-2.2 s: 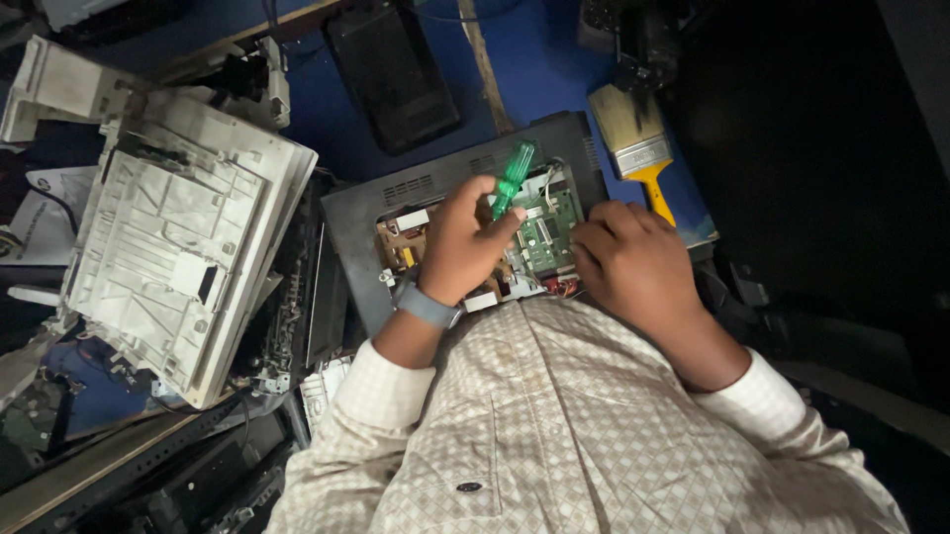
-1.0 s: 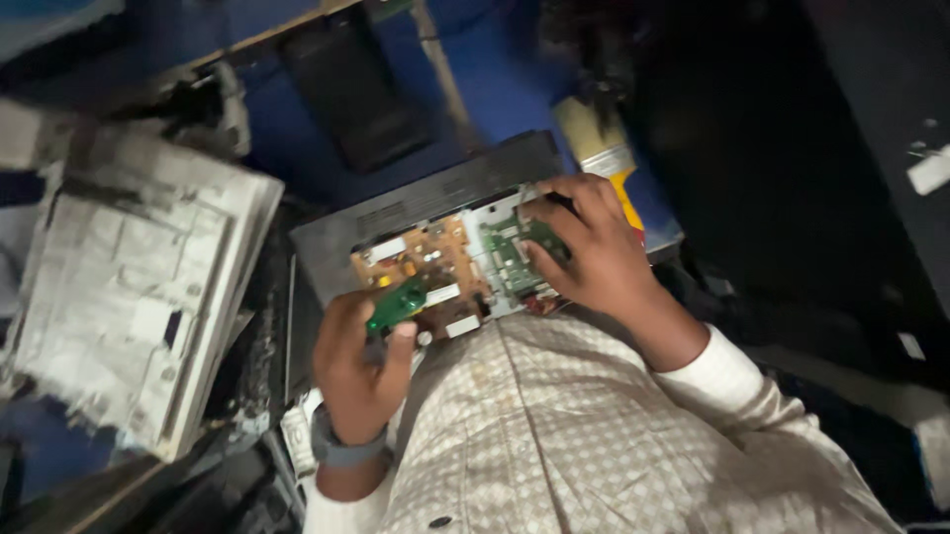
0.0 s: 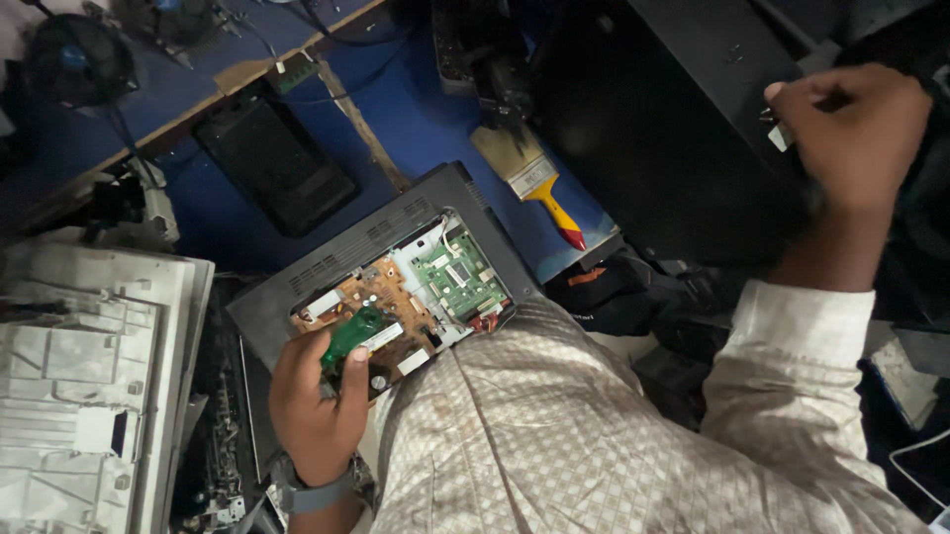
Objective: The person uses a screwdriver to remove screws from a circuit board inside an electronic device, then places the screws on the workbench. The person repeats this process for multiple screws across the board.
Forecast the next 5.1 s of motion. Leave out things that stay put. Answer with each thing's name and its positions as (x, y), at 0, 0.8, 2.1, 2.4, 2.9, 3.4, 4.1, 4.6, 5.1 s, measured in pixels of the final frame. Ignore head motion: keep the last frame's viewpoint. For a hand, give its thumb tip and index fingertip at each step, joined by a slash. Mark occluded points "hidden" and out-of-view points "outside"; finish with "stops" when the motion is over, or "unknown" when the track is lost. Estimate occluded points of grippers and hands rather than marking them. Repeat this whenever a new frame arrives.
green-handled screwdriver: (367, 325) (313, 371) (346, 340) (345, 335) (346, 340) (346, 360) (343, 341) (382, 272) (390, 257)
small metal screw: (767, 113) (563, 232) (466, 301) (464, 298) (460, 297) (458, 296) (412, 311) hidden hidden
left hand: (362, 349)/(336, 329) (305, 385)/(298, 361) (324, 358)/(309, 330) (324, 352)/(309, 324) (335, 351)/(315, 334) (361, 358)/(323, 353) (355, 342)/(325, 333) (414, 273)/(390, 255) (414, 259)/(395, 239)
right hand: (794, 105)/(801, 100) (579, 223)/(576, 223) (480, 296)/(476, 281) (477, 294)/(471, 280) (470, 294)/(463, 282) (468, 296)/(465, 278) (449, 278)/(424, 237) (381, 297)/(327, 250) (387, 277)/(350, 238)

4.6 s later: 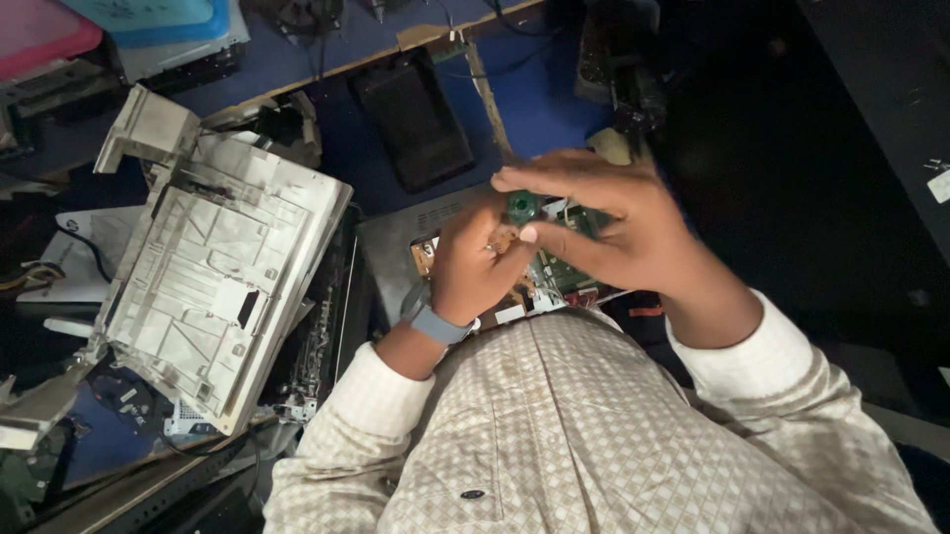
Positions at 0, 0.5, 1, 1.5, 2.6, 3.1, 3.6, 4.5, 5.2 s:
green-handled screwdriver: (521, 217) (527, 207) (527, 207) (526, 206) (547, 214) (537, 211) (537, 213) (497, 212) (505, 214)
left hand: (536, 233)/(522, 208) (537, 222)/(527, 197) (540, 224)/(527, 203) (540, 226)/(527, 205) (548, 236)/(538, 205) (546, 236)/(543, 214) (548, 239)/(541, 211) (518, 234)/(512, 201) (518, 225)/(508, 189)
right hand: (525, 233)/(503, 170) (528, 220)/(514, 172) (530, 219)/(514, 174) (530, 221)/(516, 177) (515, 228)/(541, 189) (532, 222)/(540, 188) (524, 229)/(552, 199) (500, 225)/(500, 198) (503, 237)/(500, 183)

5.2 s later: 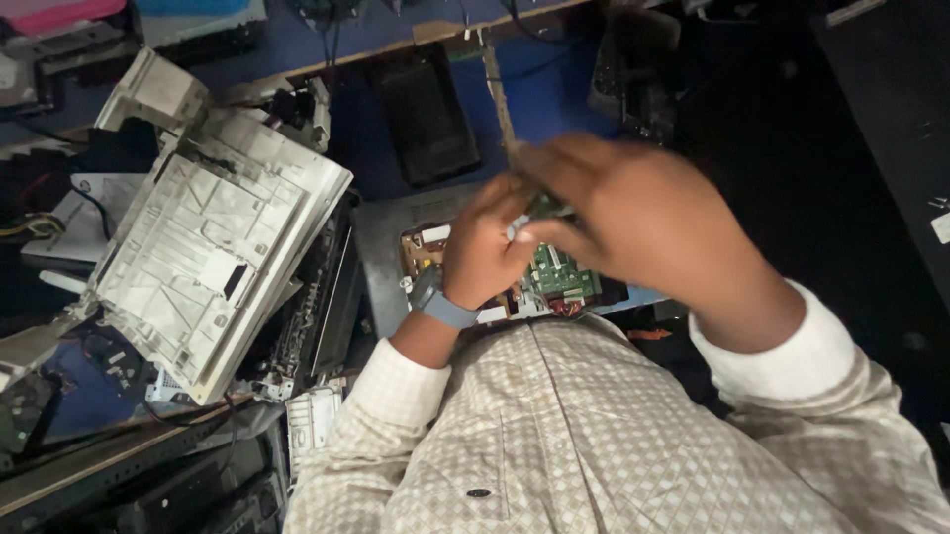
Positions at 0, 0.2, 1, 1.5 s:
left hand: (546, 222)/(541, 185) (552, 229)/(541, 183) (537, 223)/(540, 211) (548, 222)/(551, 203)
right hand: (537, 231)/(540, 176) (558, 222)/(537, 191) (559, 225)/(540, 189) (641, 234)/(671, 170)

